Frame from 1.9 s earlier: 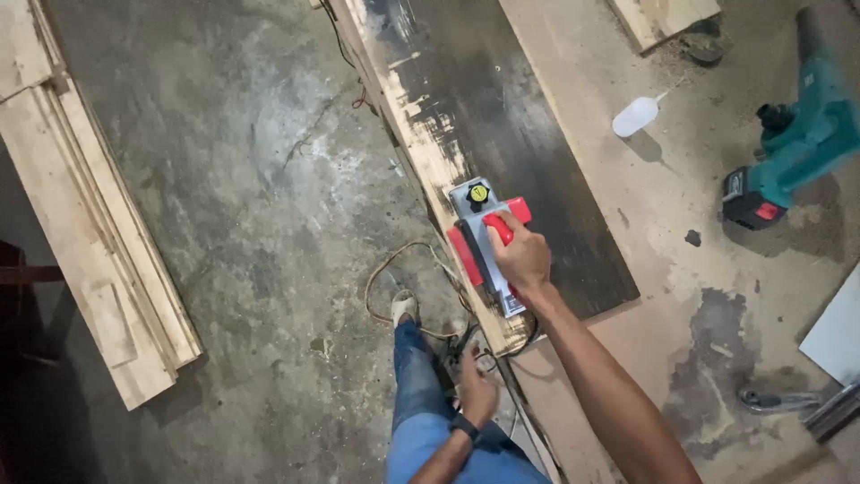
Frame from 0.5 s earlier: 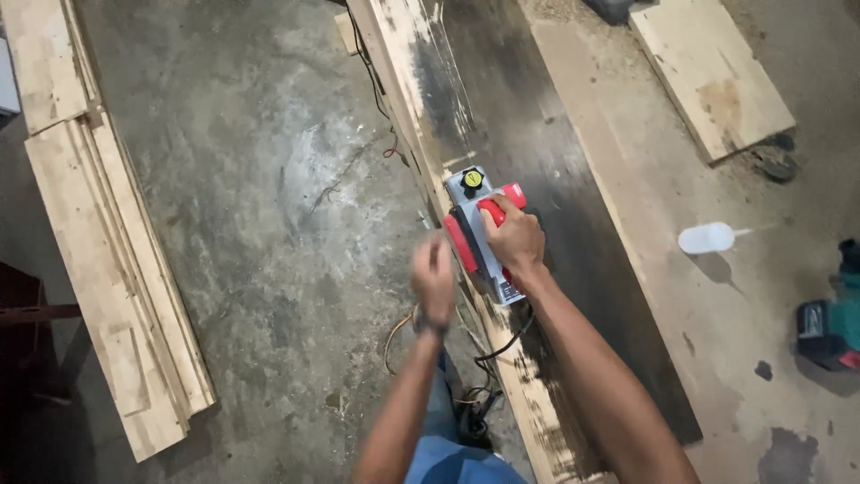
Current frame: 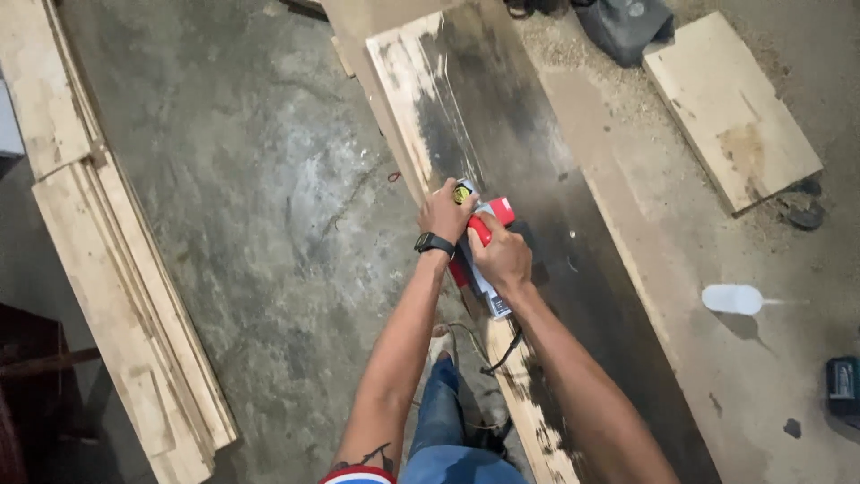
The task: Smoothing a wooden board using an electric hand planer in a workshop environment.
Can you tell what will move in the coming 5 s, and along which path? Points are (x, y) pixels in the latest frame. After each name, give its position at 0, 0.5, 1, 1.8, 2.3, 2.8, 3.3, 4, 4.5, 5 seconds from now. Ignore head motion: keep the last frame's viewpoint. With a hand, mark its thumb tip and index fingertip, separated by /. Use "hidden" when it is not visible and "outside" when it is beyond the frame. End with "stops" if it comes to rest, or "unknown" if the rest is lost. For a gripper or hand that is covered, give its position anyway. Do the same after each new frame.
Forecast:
red and grey electric hand planer: (480, 246) (464, 204) (442, 147) (412, 70) (409, 39) (410, 27) (412, 19) (593, 423) outside outside
left hand: (475, 198)/(457, 191) (461, 158)/(447, 149) (412, 243)/(418, 245) (488, 294)/(473, 311) (497, 306)/(473, 313) (497, 304)/(462, 320) (490, 296)/(480, 314) (393, 458)/(395, 458) (505, 448)/(493, 418) (516, 455)/(511, 417)
right hand: (469, 232)/(477, 217) (455, 188)/(461, 175) (437, 131)/(444, 122) (410, 40)/(408, 41) (404, 7)/(407, 8) outside outside (609, 408)/(631, 369) outside outside

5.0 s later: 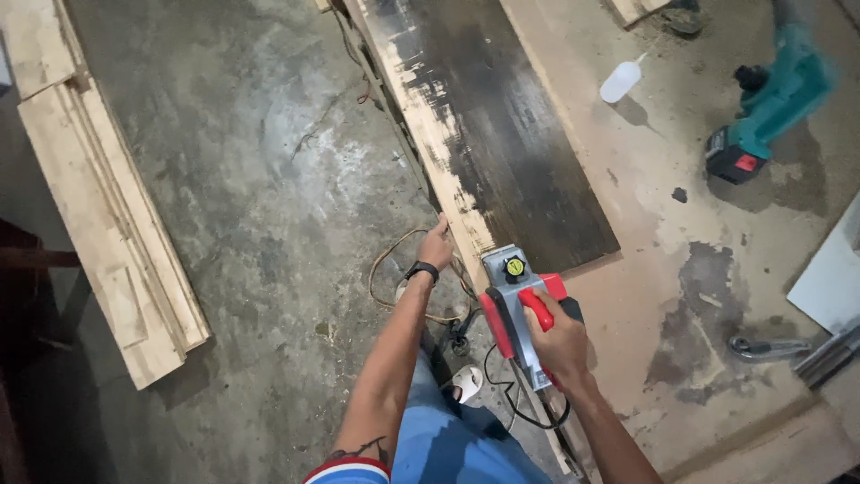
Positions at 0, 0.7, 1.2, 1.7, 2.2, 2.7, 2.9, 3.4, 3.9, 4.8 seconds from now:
red and grey electric hand planer: (525, 316) (514, 279) (503, 257) (498, 244) (478, 208) (459, 164) (452, 152) (441, 136) (418, 95) (384, 13)
left hand: (445, 242)/(442, 213) (513, 236)/(500, 224) (498, 209)/(490, 200) (493, 196)/(485, 187) (475, 160)/(466, 152) (428, 122)/(424, 112) (427, 220)/(434, 229) (451, 280)/(454, 278) (467, 237)/(469, 250) (432, 147)/(434, 153)
right hand: (522, 312)/(529, 294) (509, 274)/(516, 258) (499, 273)/(511, 270) (503, 262)/(506, 251) (486, 219)/(487, 207) (462, 171)/(467, 166) (460, 159)/(465, 156) (449, 142)/(453, 135) (423, 100)/(428, 92) (387, 21)/(392, 15)

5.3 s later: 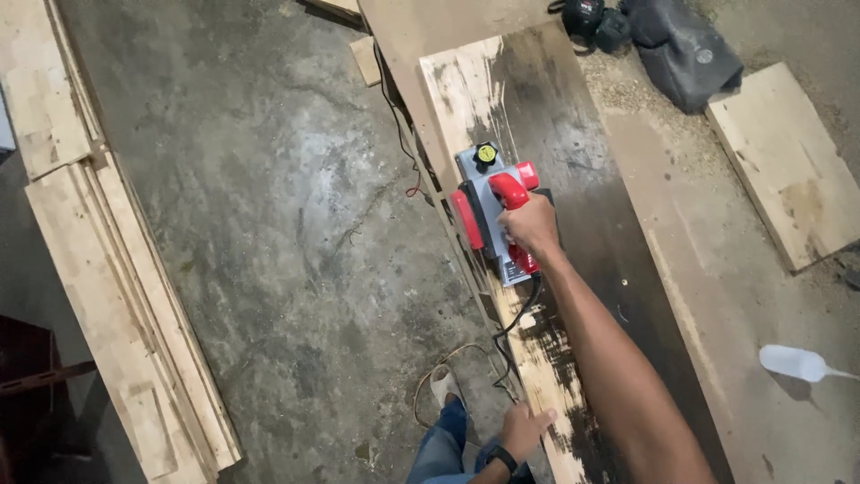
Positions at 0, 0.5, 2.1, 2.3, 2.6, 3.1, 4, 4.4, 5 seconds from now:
red and grey electric hand planer: (499, 212) (486, 172) (462, 69) (456, 55) (461, 38) (547, 189) outside outside outside
dark, partly planed wooden board: (571, 293) (571, 293) (571, 293) (571, 293) (571, 293) (571, 293) (571, 293) (571, 307) (563, 316)
left hand: (555, 407)/(529, 420) (540, 367)/(511, 358) unknown
right hand: (505, 225)/(506, 215) (493, 181)/(496, 172) (472, 77)/(472, 70) (464, 60)/(464, 57) (460, 39)/(465, 33) (540, 196)/(563, 197) outside outside outside

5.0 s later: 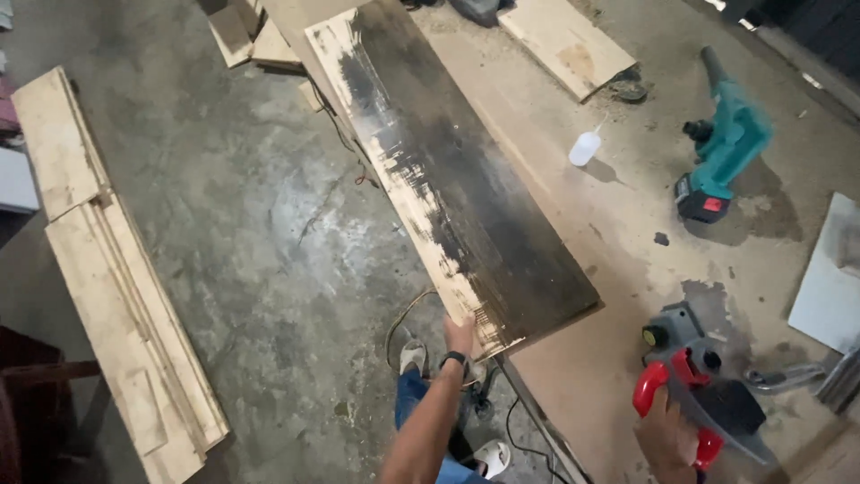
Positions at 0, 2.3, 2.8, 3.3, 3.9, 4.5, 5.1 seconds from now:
red and grey electric hand planer: (695, 386) hidden hidden (698, 366) (698, 366) (704, 365) (717, 368)
dark, partly planed wooden board: (437, 175) (444, 217) (430, 199) (427, 155) (439, 151) (454, 147) (456, 157)
left hand: (471, 311)/(457, 311) (314, 78)/(308, 70) (302, 84)/(275, 77) (339, 95)/(306, 101) (493, 292)/(473, 265) (543, 320)/(538, 288) (462, 251)/(432, 252)

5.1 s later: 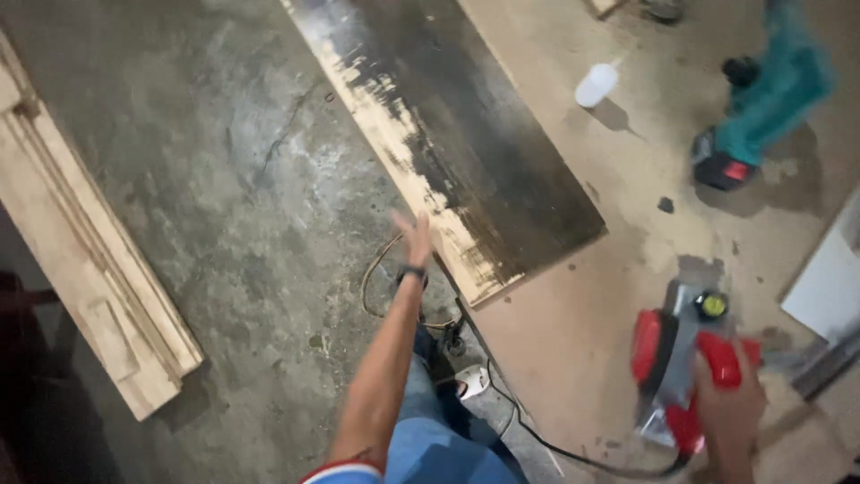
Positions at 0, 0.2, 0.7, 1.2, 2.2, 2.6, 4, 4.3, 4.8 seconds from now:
red and grey electric hand planer: (691, 366) (607, 359) (536, 313) (527, 305) (472, 243) (444, 204) (339, 40) outside (337, 17)
left hand: (423, 213)/(389, 210) (417, 204)/(389, 195) (407, 204)/(388, 191) (405, 201)/(390, 184) (403, 197)/(398, 186) (412, 268)/(415, 264) (402, 189)/(413, 205) (352, 147)/(356, 156) outside
right hand: (699, 356)/(735, 337) (637, 359)/(651, 326) (544, 325)/(552, 299) (533, 311)/(540, 286) (477, 232)/(480, 221) (443, 179)/(448, 175) (330, 11)/(340, 14) outside outside

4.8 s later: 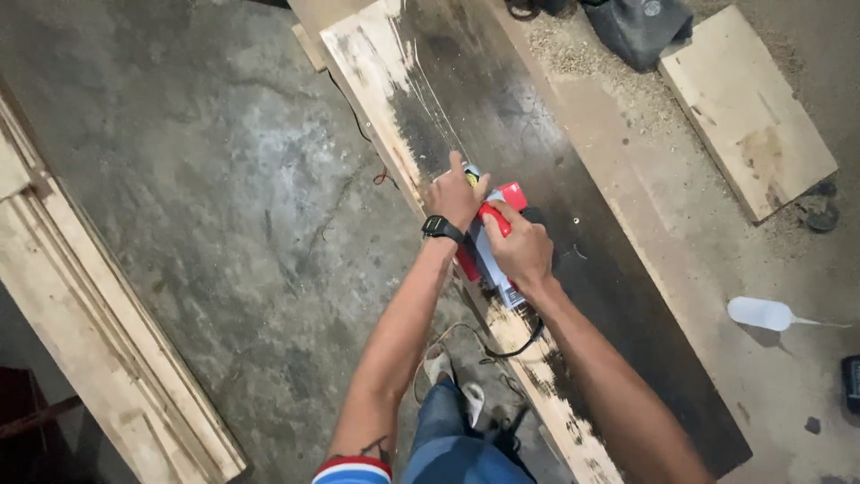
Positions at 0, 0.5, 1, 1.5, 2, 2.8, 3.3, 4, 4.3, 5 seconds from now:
red and grey electric hand planer: (486, 238) (480, 223) (449, 167) (415, 113) (383, 50) outside outside (612, 474) (596, 444) (543, 357)
left hand: (488, 182)/(463, 166) (477, 171)/(460, 159) (447, 123)/(427, 117) (416, 74)/(397, 68) (382, 13)/(364, 4) (647, 441)/(629, 422) outside/(654, 480) (611, 422)/(599, 415) (593, 391)/(582, 382) (543, 305)/(527, 296)
right hand: (488, 219)/(491, 208) (479, 206)/(481, 195) (442, 148)/(446, 141) (406, 89)/(413, 85) (365, 5)/(375, 12) outside/(659, 483) outside outside/(620, 463) (595, 451)/(600, 431) (553, 364)/(552, 344)

